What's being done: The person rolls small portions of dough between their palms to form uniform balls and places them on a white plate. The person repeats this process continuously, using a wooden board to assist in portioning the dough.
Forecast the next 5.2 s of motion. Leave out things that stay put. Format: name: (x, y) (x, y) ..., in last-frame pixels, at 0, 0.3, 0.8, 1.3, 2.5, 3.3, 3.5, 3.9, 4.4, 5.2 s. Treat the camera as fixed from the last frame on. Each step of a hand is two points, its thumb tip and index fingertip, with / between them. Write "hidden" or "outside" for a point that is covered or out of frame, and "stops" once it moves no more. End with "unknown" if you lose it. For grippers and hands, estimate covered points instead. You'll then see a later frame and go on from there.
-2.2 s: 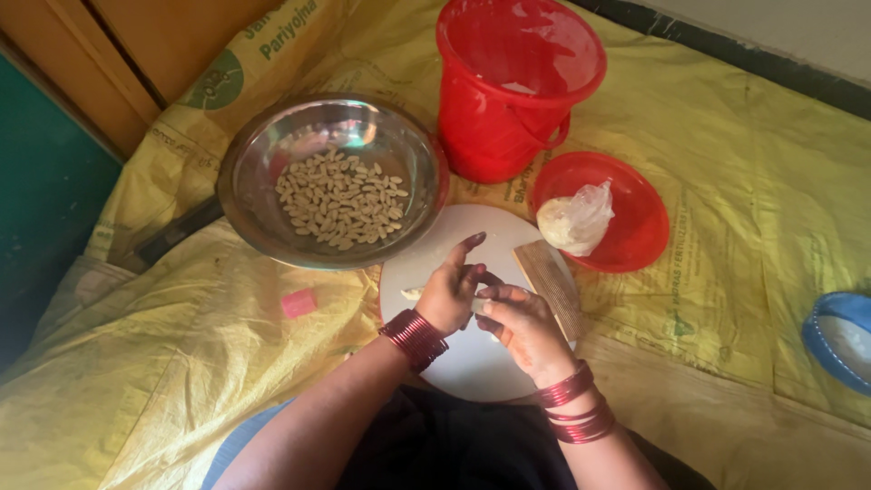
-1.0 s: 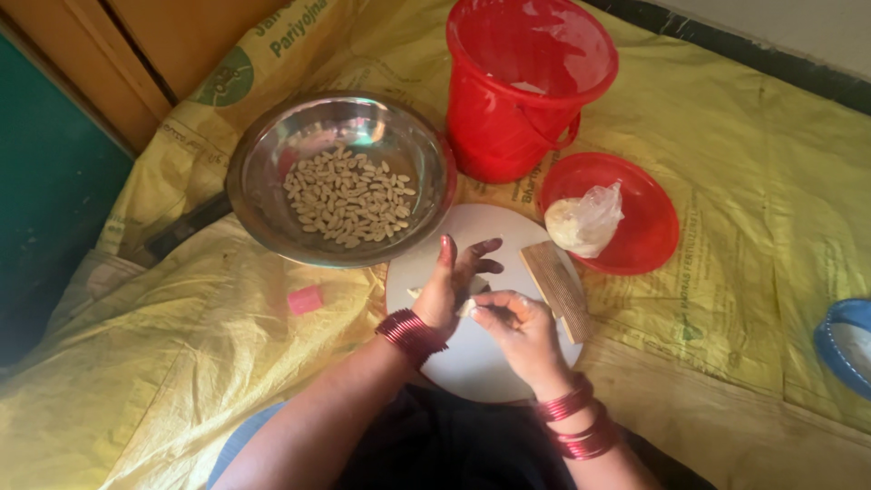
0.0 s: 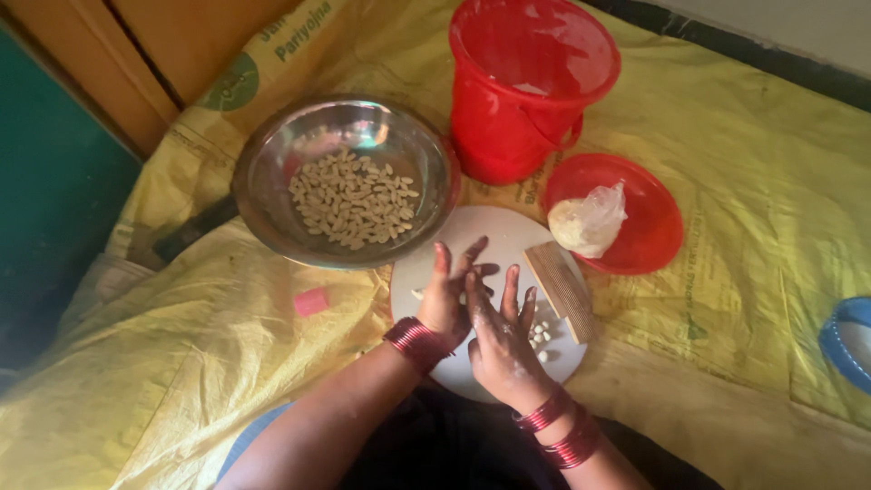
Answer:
small dough ball: hidden hidden (443, 299) (476, 305) (496, 315) hidden hidden hidden (463, 291) (493, 291)
left hand: (428, 245)/(484, 240) (396, 234)/(450, 222) (402, 236)/(454, 225) (425, 241)/(476, 233) (447, 238)/(470, 235) (421, 242)/(481, 233) (392, 236)/(453, 222) (403, 237)/(459, 228) (411, 239)/(463, 232) (458, 273)/(464, 252)
right hand: (479, 340)/(473, 276) (469, 357)/(453, 294) (465, 349)/(454, 290) (478, 313)/(486, 287) (514, 314)/(501, 311) (482, 346)/(472, 279) (471, 357)/(452, 292) (471, 358)/(456, 287) (476, 344)/(468, 274) (498, 295)/(500, 287)

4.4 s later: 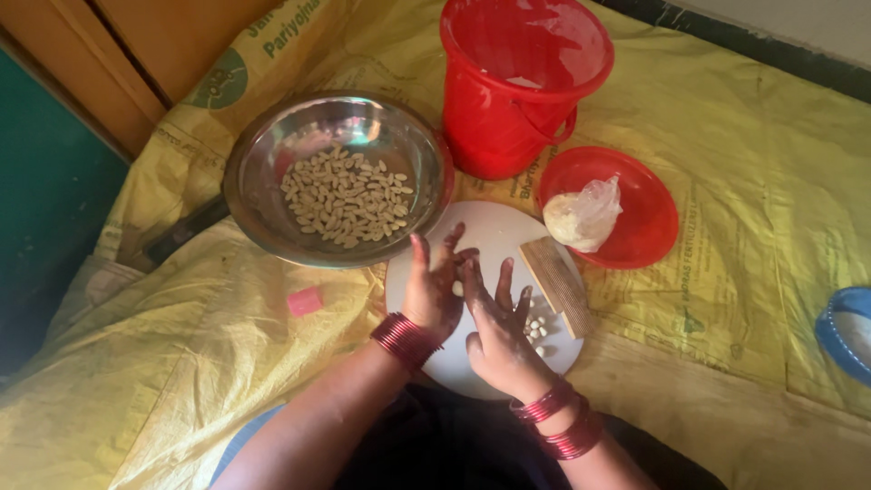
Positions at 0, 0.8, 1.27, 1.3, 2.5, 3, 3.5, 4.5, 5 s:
small dough ball: (459, 289) (489, 287) hidden hidden hidden hidden hidden hidden hidden
left hand: (404, 237)/(458, 229) (453, 270)/(459, 249) (466, 289)/(467, 274) (467, 290)/(470, 275) (483, 304)/(486, 295) (449, 275)/(461, 272) (394, 230)/(463, 223) (412, 235)/(472, 232) (405, 232)/(467, 226)
right hand: (472, 341)/(463, 271) (494, 292)/(496, 283) (542, 298)/(542, 294) (541, 296)/(542, 291) (489, 310)/(491, 295) (506, 312)/(486, 302) (452, 356)/(449, 291) (462, 351)/(458, 279) (458, 358)/(455, 287)

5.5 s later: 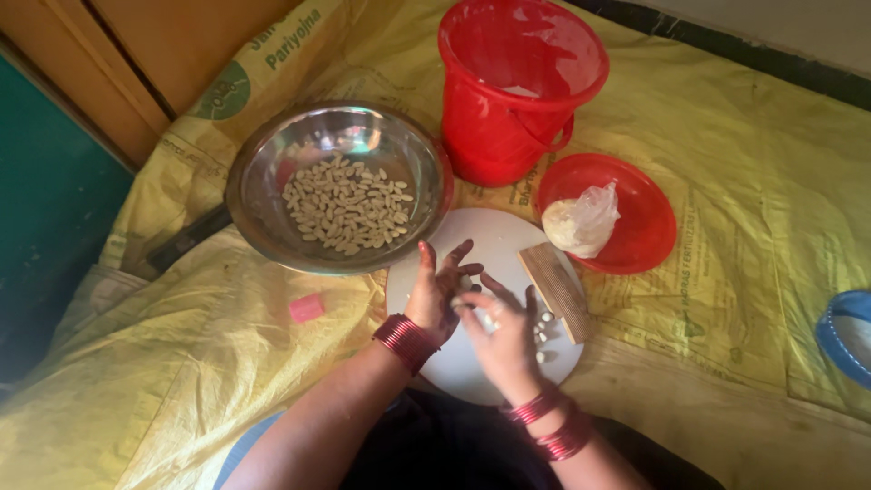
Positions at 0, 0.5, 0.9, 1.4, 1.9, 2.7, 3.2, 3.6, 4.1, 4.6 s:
small lump of dough: (465, 282) (473, 279) (487, 289) (446, 295) hidden hidden (440, 302) (444, 302) (569, 266) (551, 298)
left hand: (418, 243)/(470, 245) (470, 287)/(474, 275) (474, 268)/(485, 283) (400, 238)/(464, 232) (413, 242)/(479, 240) (415, 238)/(483, 241) (407, 239)/(470, 239) (409, 241)/(471, 246) (411, 244)/(456, 260) (518, 294)/(513, 298)
right hand: (469, 310)/(470, 292) (532, 300)/(529, 295) (491, 299)/(492, 284) (464, 334)/(455, 283) (462, 346)/(457, 281) (459, 354)/(456, 285) (449, 366)/(452, 297) (446, 334)/(451, 290) (575, 271)/(570, 265) (563, 300)/(554, 290)

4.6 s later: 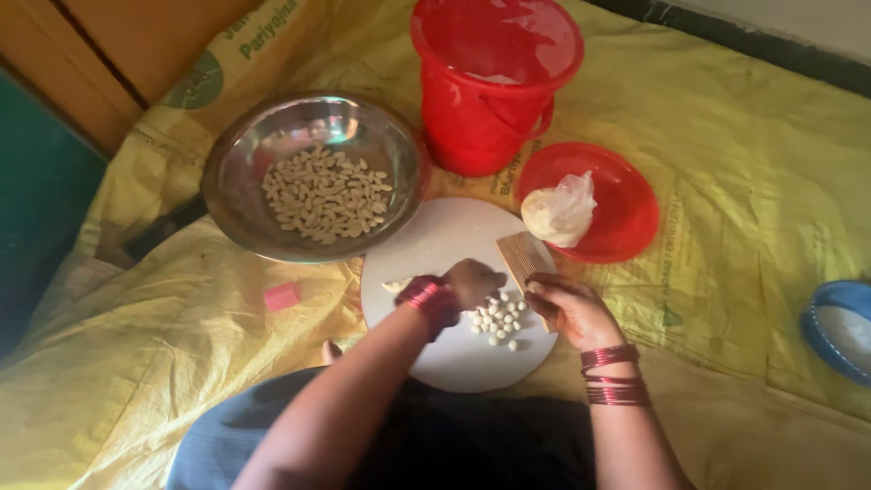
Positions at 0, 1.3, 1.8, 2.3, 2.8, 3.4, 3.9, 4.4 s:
small lump of dough: (532, 286) (532, 314) (524, 301) (527, 289) (519, 291) hidden hidden hidden
left hand: (500, 282)/(496, 286) (488, 300)/(491, 299) (471, 293)/(479, 288) (474, 288)/(477, 291) (478, 293)/(491, 286) (418, 251)/(482, 238) (430, 255)/(495, 243) (417, 255)/(480, 239)
right hand: (543, 288)/(535, 278) (531, 315)/(536, 307) (523, 317)/(523, 309) (528, 286)/(525, 291) (520, 293)/(522, 283) (484, 327)/(470, 279) (495, 325)/(482, 266) (492, 352)/(463, 297)

